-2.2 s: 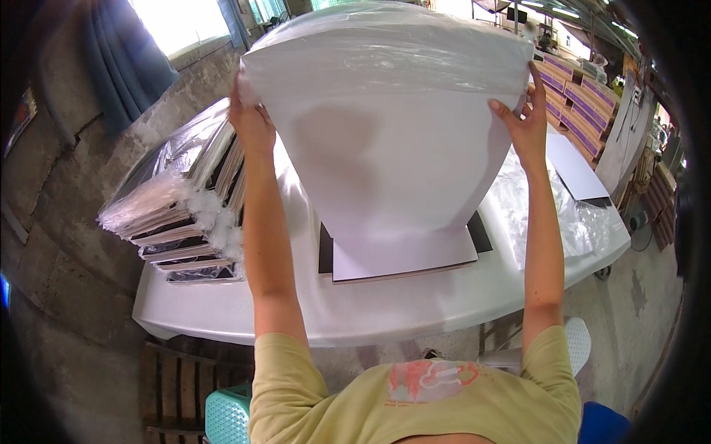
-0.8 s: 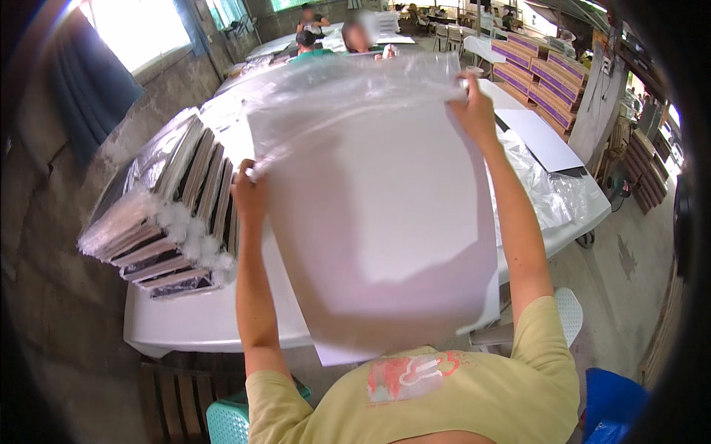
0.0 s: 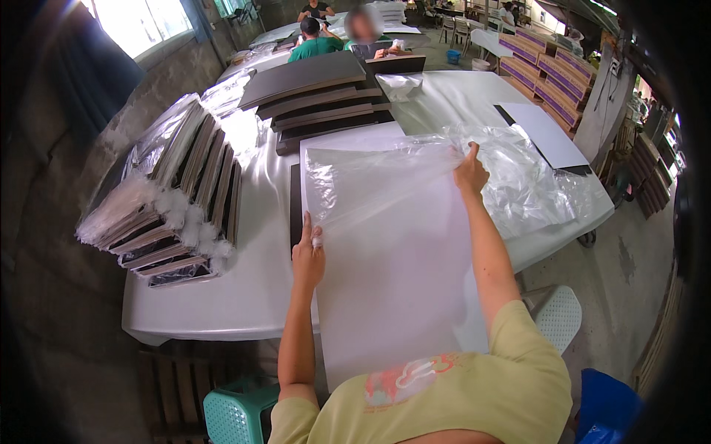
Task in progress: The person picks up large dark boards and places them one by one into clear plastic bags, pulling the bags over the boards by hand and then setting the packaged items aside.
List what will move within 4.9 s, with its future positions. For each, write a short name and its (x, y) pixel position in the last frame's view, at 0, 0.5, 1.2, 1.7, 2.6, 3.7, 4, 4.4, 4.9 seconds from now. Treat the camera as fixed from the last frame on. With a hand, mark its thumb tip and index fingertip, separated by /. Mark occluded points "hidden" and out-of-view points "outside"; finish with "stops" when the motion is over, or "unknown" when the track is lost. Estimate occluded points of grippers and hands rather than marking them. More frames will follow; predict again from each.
large white-faced board: (394, 255) (400, 258) (383, 263) (398, 254) (514, 303) (559, 310) stops
clear plastic bag: (383, 181) (392, 216) (383, 263) (398, 254) (514, 303) (559, 310) stops
clear plastic bag: hidden hidden hidden hidden (512, 172) (534, 180) (564, 183) (526, 197) (443, 271)
left hand: (315, 228)/(307, 211) (322, 297)/(316, 277) (317, 371)/(315, 368) (290, 364)/(287, 357) (408, 336)/(403, 338) (505, 195)/(502, 194) (553, 164)/(552, 163) (471, 151)/(469, 146) (327, 334)/(322, 340)
right hand: (453, 158)/(472, 141) (480, 207)/(478, 192) (500, 323)/(501, 316) (504, 314)/(501, 310) (486, 400)/(493, 395) (545, 385)/(549, 388) (568, 238)/(588, 224) (494, 234)/(501, 199) (494, 205)/(487, 188)

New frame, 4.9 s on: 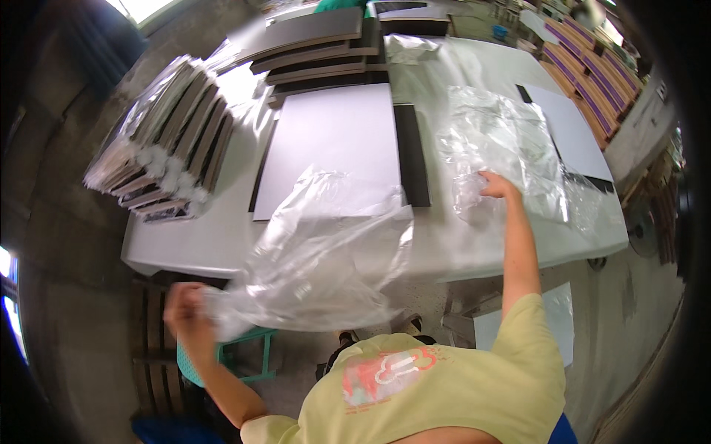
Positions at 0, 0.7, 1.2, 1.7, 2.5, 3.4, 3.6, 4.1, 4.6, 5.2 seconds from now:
large black and white board: (333, 144) (333, 144) (333, 144) (333, 144) (333, 144) (333, 144) (333, 144) (331, 152) (329, 192) (326, 201)
clear plastic bag: (317, 261) (293, 294) (261, 310) (248, 294) (329, 300) (265, 285) (258, 292) (324, 220) (319, 272) (314, 276)
left hand: (194, 287)/(201, 291) (256, 311)/(255, 306) (230, 310)/(235, 320) (253, 266)/(253, 267) (238, 323)/(266, 323) (226, 275)/(239, 266) (203, 266)/(216, 259) (263, 224)/(261, 205) (257, 269)/(258, 259) (243, 270)/(244, 260)
right hand: (480, 193)/(479, 173) (256, 296)/(258, 299) (237, 303)/(247, 304) (268, 270)/(268, 271) (336, 358)/(303, 340) (369, 329)/(362, 317) (350, 326)/(348, 302) (421, 220)/(429, 202) (420, 263)/(424, 252) (421, 263)/(427, 255)

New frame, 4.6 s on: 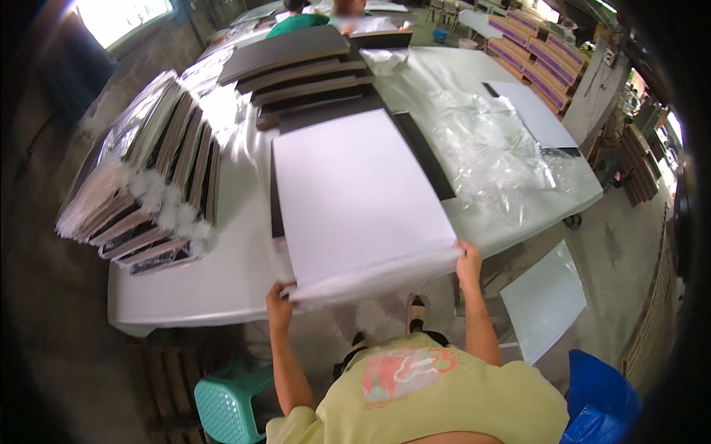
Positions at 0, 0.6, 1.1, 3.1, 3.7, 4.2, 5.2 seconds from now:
large black and white board: (361, 200) (370, 206) (345, 83) (363, 237) (369, 232) (373, 239) (412, 265)
clear plastic bag: (375, 280) (381, 280) (347, 36) (346, 190) (354, 200) (373, 234) (410, 264)
left hand: (294, 297)/(292, 286) (287, 299)/(284, 288) (158, 78)/(161, 62) (306, 252)/(287, 236) (305, 294)/(300, 277) (302, 344)/(299, 340) (335, 354)/(322, 342)
right hand: (458, 249)/(457, 239) (465, 246)/(467, 238) (535, 59)/(531, 41) (400, 208)/(401, 191) (402, 238)/(395, 212) (481, 270)/(480, 258) (478, 337)/(482, 330)

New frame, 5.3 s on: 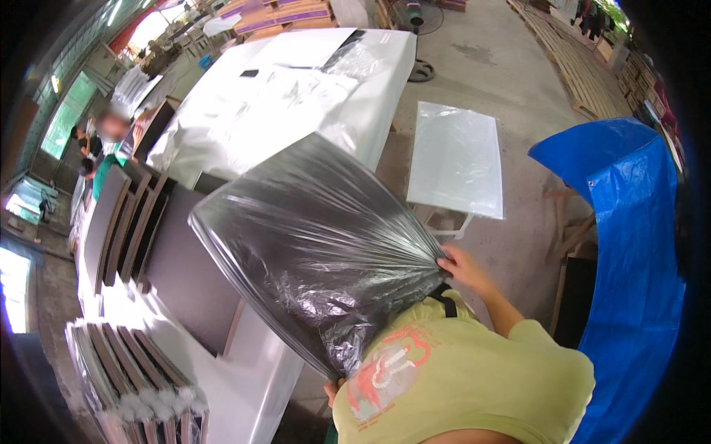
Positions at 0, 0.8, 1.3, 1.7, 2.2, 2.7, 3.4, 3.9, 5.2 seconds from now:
large black and white board: (317, 250) (450, 155) stops
clear plastic bag: (317, 250) (450, 155) stops
clear plastic bag: (283, 128) (283, 128) (297, 172) (334, 175) (377, 326) (324, 371) (326, 367) (321, 357) (273, 400)
left hand: (337, 374)/(327, 375) (406, 201)/(399, 194) (288, 215)/(266, 226) (368, 240)/(364, 247) (313, 377)/(312, 376) (301, 363)/(281, 353) (292, 351)/(276, 344) (277, 339)/(275, 335) (239, 435)/(230, 409)
right hand: (439, 261)/(438, 253) (495, 214)/(496, 218) (502, 203)/(510, 197) (392, 240)/(371, 219) (330, 362)/(331, 357) (288, 339)/(284, 334) (281, 342)/(272, 314) (275, 327)/(272, 316) (321, 271)/(310, 275)

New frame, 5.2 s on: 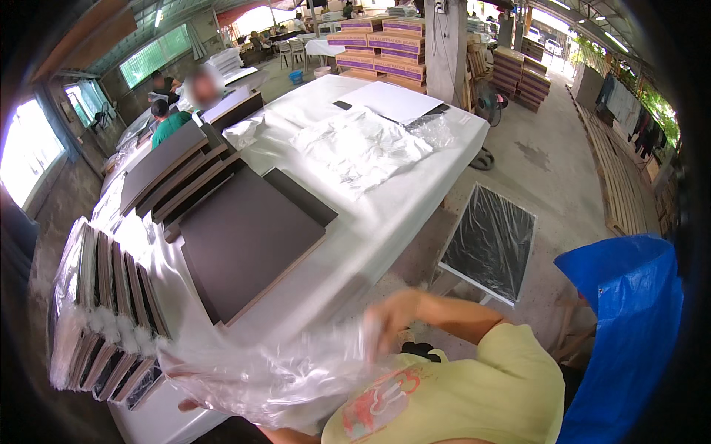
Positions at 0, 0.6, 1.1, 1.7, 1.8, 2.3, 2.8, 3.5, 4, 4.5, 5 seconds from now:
large black and white board: (247, 242) (247, 242) (247, 242) (247, 242) (247, 242) (247, 242) (244, 238) (260, 266) (257, 266) (258, 265) (206, 196)
clear plastic bag: (272, 372) (302, 305) (332, 303) (332, 331) (332, 310) (319, 340) (288, 287) (306, 318) (297, 311) (286, 296) (186, 189)
left hand: (207, 397)/(214, 368) (243, 396)/(246, 372) (263, 386)/(257, 367) (263, 386)/(258, 370) (263, 390)/(258, 375) (272, 393)/(272, 379) (236, 327)/(217, 317) (249, 356)/(245, 355) (239, 350)/(237, 347) (224, 339)/(223, 339) (96, 281)/(92, 264)
right hand: (368, 278)/(356, 280) (387, 218)/(361, 222) (379, 221)/(356, 234) (382, 263)/(362, 269) (377, 251)/(357, 255) (396, 288)/(380, 291) (335, 235)/(329, 218) (356, 251)/(356, 248) (358, 252)/(355, 243) (336, 231)/(328, 215) (306, 102)/(291, 99)

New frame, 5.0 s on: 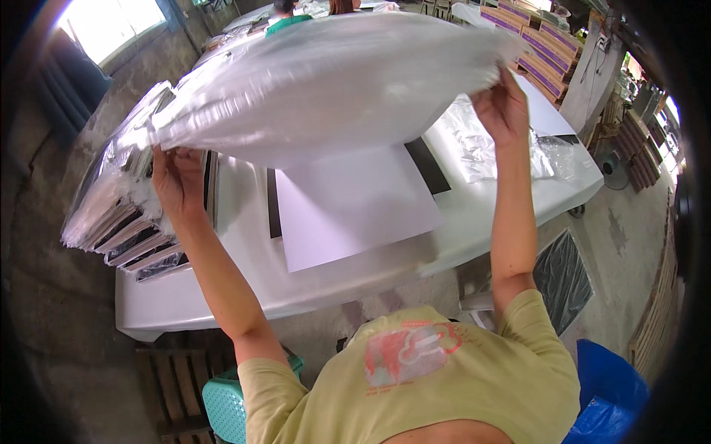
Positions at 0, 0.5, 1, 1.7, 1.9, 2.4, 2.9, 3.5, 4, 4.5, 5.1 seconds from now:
large black and white board: (339, 105) (316, 88) (365, 243) (371, 230) (393, 231) (384, 235) (390, 234) (455, 244) (579, 265) (559, 285) (565, 280)
clear plastic bag: (333, 89) (318, 79) (346, 162) (371, 210) (393, 231) (384, 235) (390, 232) (464, 243) (581, 265) (560, 284) (565, 280)
left hand: (161, 153)/(163, 131) (207, 143)/(208, 143) (280, 200)/(272, 200) (284, 320)/(278, 302) (306, 334)/(287, 315) (380, 292)/(383, 266) (288, 320)/(285, 305) (322, 313)/(319, 315) (487, 273)/(484, 274) (485, 283)/(482, 281) (435, 323)/(432, 317)
right hand: (501, 71)/(485, 58) (430, 75)/(436, 68) (418, 180)/(426, 159) (486, 275)/(490, 271) (486, 288)/(488, 285) (485, 286)/(489, 283) (482, 331)/(487, 320) (470, 348)/(472, 339) (524, 366)/(526, 362) (522, 364)/(525, 363) (521, 252)/(520, 250)

